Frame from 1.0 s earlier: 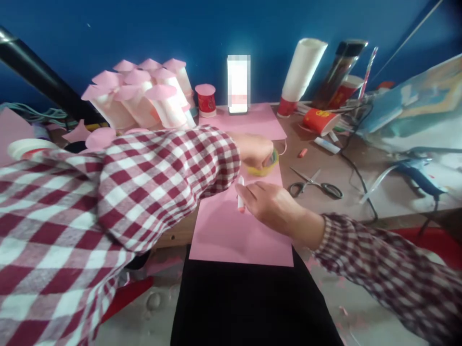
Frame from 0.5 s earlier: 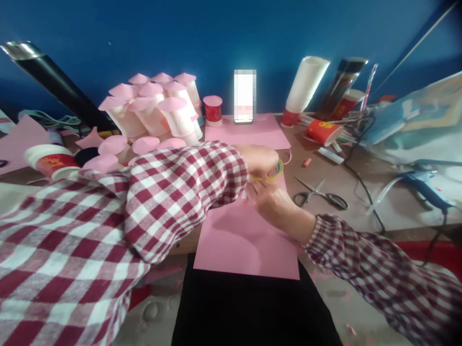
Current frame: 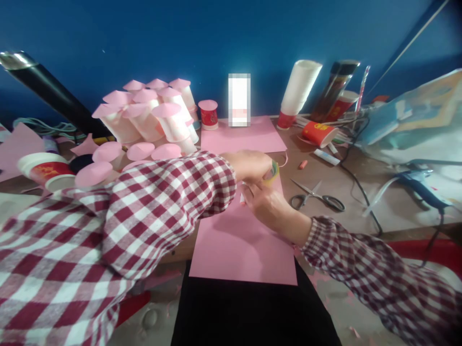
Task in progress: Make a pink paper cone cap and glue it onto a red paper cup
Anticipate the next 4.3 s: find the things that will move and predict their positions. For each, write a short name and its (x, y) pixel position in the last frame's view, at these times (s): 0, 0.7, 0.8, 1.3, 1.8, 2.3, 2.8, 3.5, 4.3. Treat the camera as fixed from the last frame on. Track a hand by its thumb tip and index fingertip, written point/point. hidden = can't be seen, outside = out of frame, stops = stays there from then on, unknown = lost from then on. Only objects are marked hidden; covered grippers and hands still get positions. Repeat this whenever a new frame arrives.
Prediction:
yellow tape roll: (269, 174) (268, 172) (267, 171) (267, 171) (267, 170) (268, 161) (228, 138) (234, 180) (286, 196)
white and pink pen knife: (243, 195) (276, 200) (279, 199) (286, 190) (292, 184) (324, 161) (326, 161) (316, 159) (314, 163)
left hand: (257, 184)/(262, 181) (260, 180)/(256, 184) (259, 180)/(257, 184) (262, 180)/(261, 185) (264, 179)/(262, 185) (262, 158)/(261, 163) (217, 140)/(214, 138) (216, 189)/(217, 184) (263, 199)/(262, 196)
right hand: (243, 194)/(243, 190) (275, 201)/(265, 195) (276, 200)/(268, 194) (286, 190)/(276, 190) (291, 185)/(284, 185) (325, 160)/(316, 158) (323, 162)/(317, 157) (315, 169)/(310, 154) (297, 181)/(302, 174)

